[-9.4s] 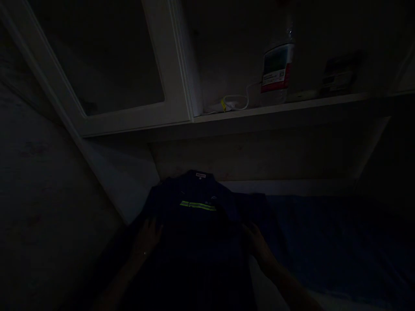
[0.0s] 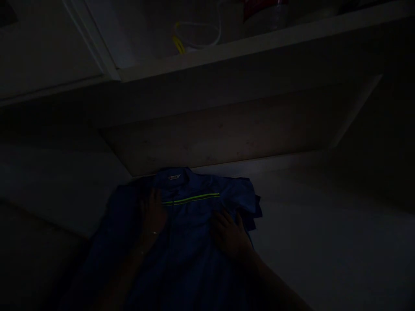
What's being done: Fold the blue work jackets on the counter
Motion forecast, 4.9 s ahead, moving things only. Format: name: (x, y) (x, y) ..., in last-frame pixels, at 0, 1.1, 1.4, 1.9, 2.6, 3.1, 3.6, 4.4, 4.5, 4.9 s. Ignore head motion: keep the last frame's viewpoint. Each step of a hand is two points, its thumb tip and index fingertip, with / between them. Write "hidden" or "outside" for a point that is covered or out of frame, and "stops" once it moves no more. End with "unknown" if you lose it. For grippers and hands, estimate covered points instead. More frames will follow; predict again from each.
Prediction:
left hand: (160, 206)/(158, 191) (222, 243)/(224, 238) (235, 248)/(238, 247) (236, 250)/(241, 248) (237, 252)/(243, 253) (237, 252)/(243, 255) stops
right hand: (213, 230)/(209, 220) (263, 221)/(256, 218) (254, 223)/(249, 223) (250, 222)/(245, 223) (247, 225)/(243, 225) (246, 226)/(243, 225) (244, 227)/(243, 227) (248, 223)/(244, 222) stops

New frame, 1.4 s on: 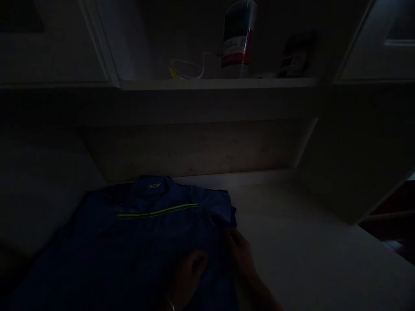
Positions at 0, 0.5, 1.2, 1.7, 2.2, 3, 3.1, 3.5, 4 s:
left hand: (207, 259)/(210, 259) (208, 262)/(213, 261) (208, 265)/(215, 266) stops
right hand: (227, 232)/(222, 233) (224, 233)/(219, 234) (221, 235)/(217, 237) (219, 237)/(217, 237) (218, 238)/(217, 239) (221, 233)/(219, 233) stops

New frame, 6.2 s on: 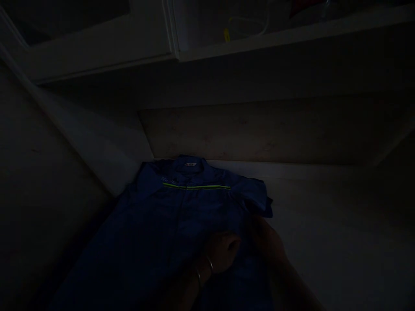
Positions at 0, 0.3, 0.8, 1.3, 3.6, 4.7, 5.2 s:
blue work jacket with green stripe: (175, 238) (175, 238) (175, 238) (175, 238) (265, 255) (258, 259) (249, 253)
left hand: (240, 241)/(245, 244) (240, 242)/(245, 246) (240, 243)/(245, 247) (240, 244)/(245, 248) (239, 233)/(232, 213) (177, 214)/(175, 205) (177, 204)/(173, 199)
right hand: (248, 223)/(250, 218) (251, 221)/(251, 216) (254, 219)/(253, 215) (254, 220)/(254, 216) (387, 231)/(400, 228) (402, 233)/(396, 230) unknown

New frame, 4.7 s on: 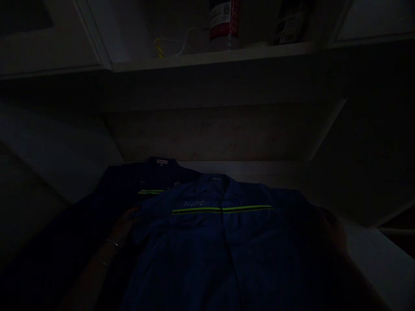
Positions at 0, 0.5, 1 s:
left hand: (140, 216)/(140, 208) (140, 206)/(137, 202) (191, 206)/(190, 192)

